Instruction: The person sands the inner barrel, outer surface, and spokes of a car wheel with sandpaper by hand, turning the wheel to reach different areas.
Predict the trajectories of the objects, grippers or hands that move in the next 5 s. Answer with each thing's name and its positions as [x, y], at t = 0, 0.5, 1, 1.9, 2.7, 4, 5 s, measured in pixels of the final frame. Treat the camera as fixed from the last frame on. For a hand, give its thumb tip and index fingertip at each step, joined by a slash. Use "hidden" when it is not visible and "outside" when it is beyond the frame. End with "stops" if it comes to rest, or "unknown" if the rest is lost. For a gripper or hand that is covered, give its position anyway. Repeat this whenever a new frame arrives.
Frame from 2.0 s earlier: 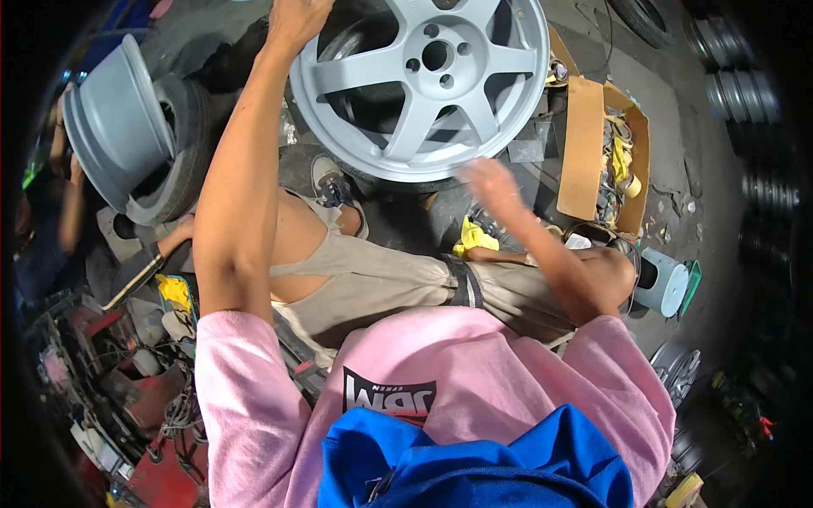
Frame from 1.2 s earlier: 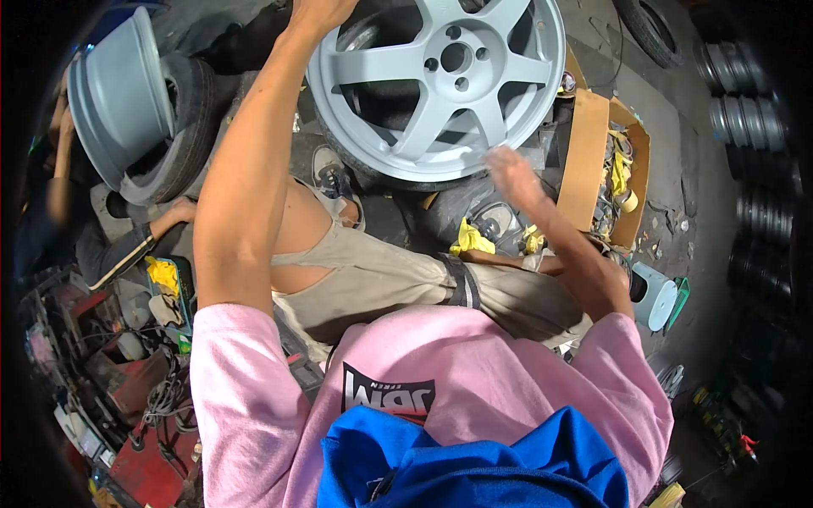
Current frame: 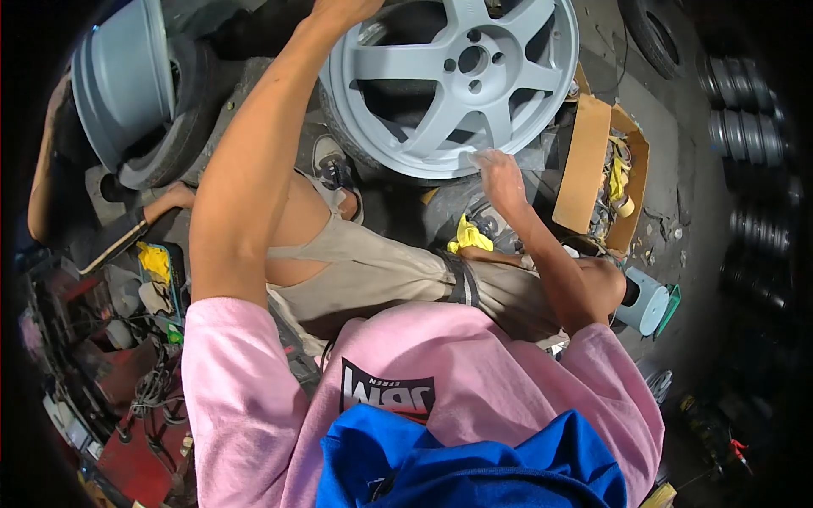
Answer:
small folded piece of sandpaper: [470, 160] [456, 158] [444, 151] [449, 170] [427, 168] [399, 160] [354, 98]
right hand: [477, 168]/[464, 159] [458, 171]/[449, 159] [454, 162]/[446, 151] [452, 183]/[443, 167] [426, 177]/[421, 162] [397, 164]/[391, 149] [362, 119]/[357, 101]

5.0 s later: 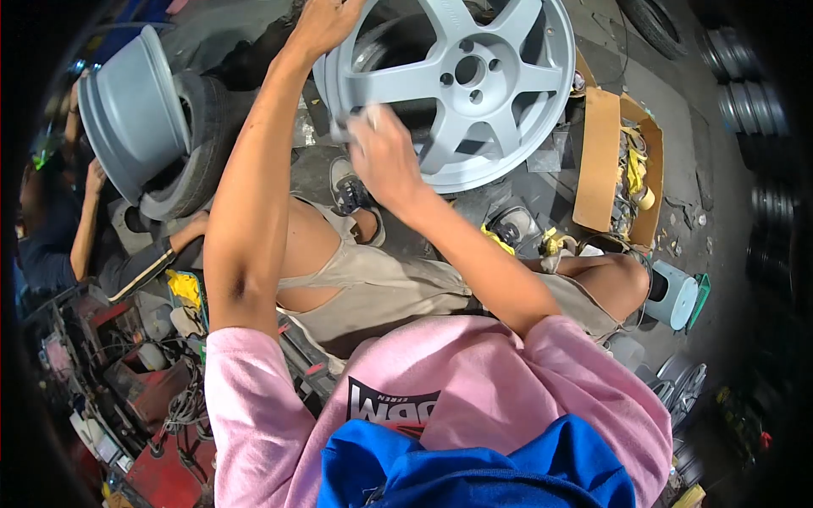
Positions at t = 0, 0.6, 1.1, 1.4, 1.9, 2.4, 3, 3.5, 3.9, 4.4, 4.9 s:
light grey six-spoke car wheel: [465, 74] [469, 75] [471, 75] [469, 73] [466, 71] [468, 73] [463, 71] [483, 96] stops
small folded piece of sandpaper: [352, 124] [450, 192] [404, 179] [445, 186] [556, 135] [431, 188] [521, 130] [524, 145] [517, 148] [478, 170] [447, 195]
left hand: outside/[359, 1] outside outside outside outside outside [348, 67]/[324, 73] [395, 175]/[372, 188] [386, 143]/[354, 156] [432, 3]/[386, 7] outside
right hand: [363, 144]/[355, 127] [460, 201]/[449, 185] [413, 187]/[404, 173] [451, 192]/[440, 180] [556, 146]/[550, 132] [434, 202]/[432, 196] [517, 131]/[517, 123] [527, 139]/[516, 152] [518, 141]/[508, 153] [487, 168]/[477, 165] [457, 206]/[449, 191]

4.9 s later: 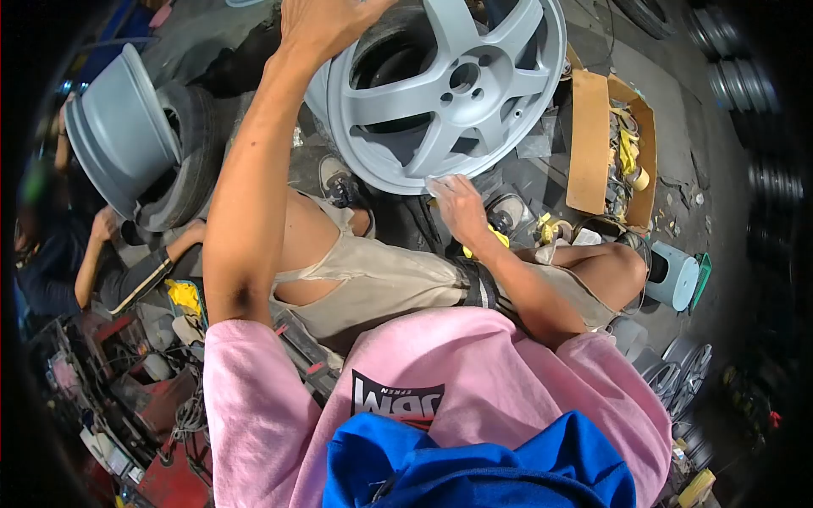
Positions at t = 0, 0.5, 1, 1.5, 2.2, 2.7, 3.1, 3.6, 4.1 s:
light grey six-spoke car wheel: [459, 80] [448, 68] stops
small folded piece of sandpaper: [434, 185] [431, 176] [470, 160] [453, 156] [455, 148] [423, 171] [473, 155] [486, 159] [470, 156]
right hand: [446, 197]/[436, 182] [445, 187]/[433, 173] [469, 171]/[463, 158] [457, 171]/[444, 156] [453, 156]/[451, 153] [445, 176]/[430, 163] [489, 166]/[476, 153] [493, 169]/[483, 150] [456, 166]/[460, 158]

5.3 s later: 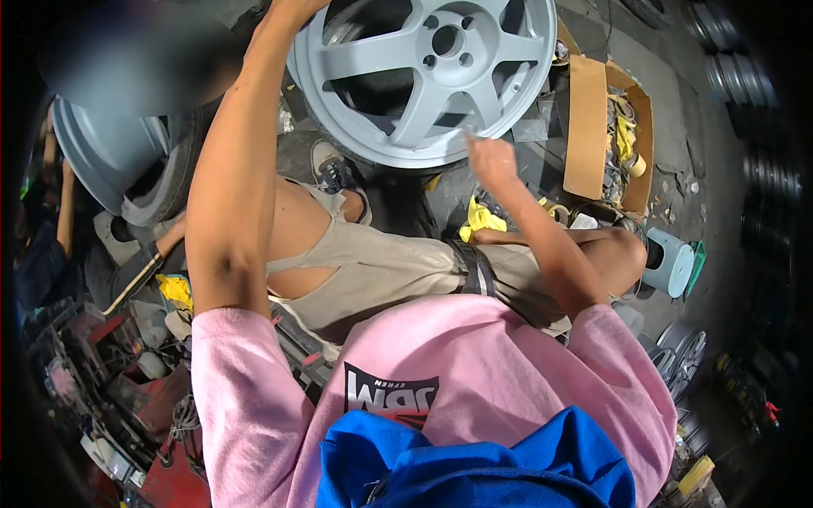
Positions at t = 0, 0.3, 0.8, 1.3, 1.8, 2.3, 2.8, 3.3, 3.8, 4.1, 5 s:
small folded piece of sandpaper: [469, 135] [423, 152] [419, 156] [444, 157] [505, 127] [486, 137] [455, 156] [482, 150] [516, 126] [409, 170] [473, 151]
right hand: [461, 148]/[460, 141] [431, 150]/[430, 150] [428, 160]/[421, 151] [453, 163]/[455, 156] [498, 145]/[499, 133] [490, 145]/[491, 139] [461, 171]/[463, 152] [471, 163]/[487, 141] [505, 136]/[515, 117] [421, 195]/[415, 164] [469, 177]/[469, 146]

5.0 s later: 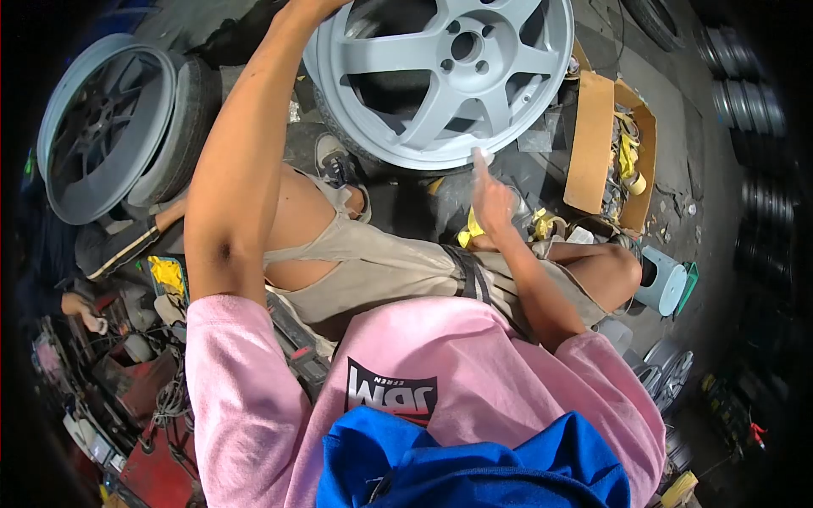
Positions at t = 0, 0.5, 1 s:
light grey six-spoke car wheel: [461, 50] [483, 66] [475, 68]
small folded piece of sandpaper: [480, 156] [520, 150] [517, 116]
left hand: outside [370, 2]/[335, 27] [386, 157]/[377, 151]
right hand: [473, 182]/[476, 151] [519, 152]/[515, 141] [517, 108]/[510, 116]

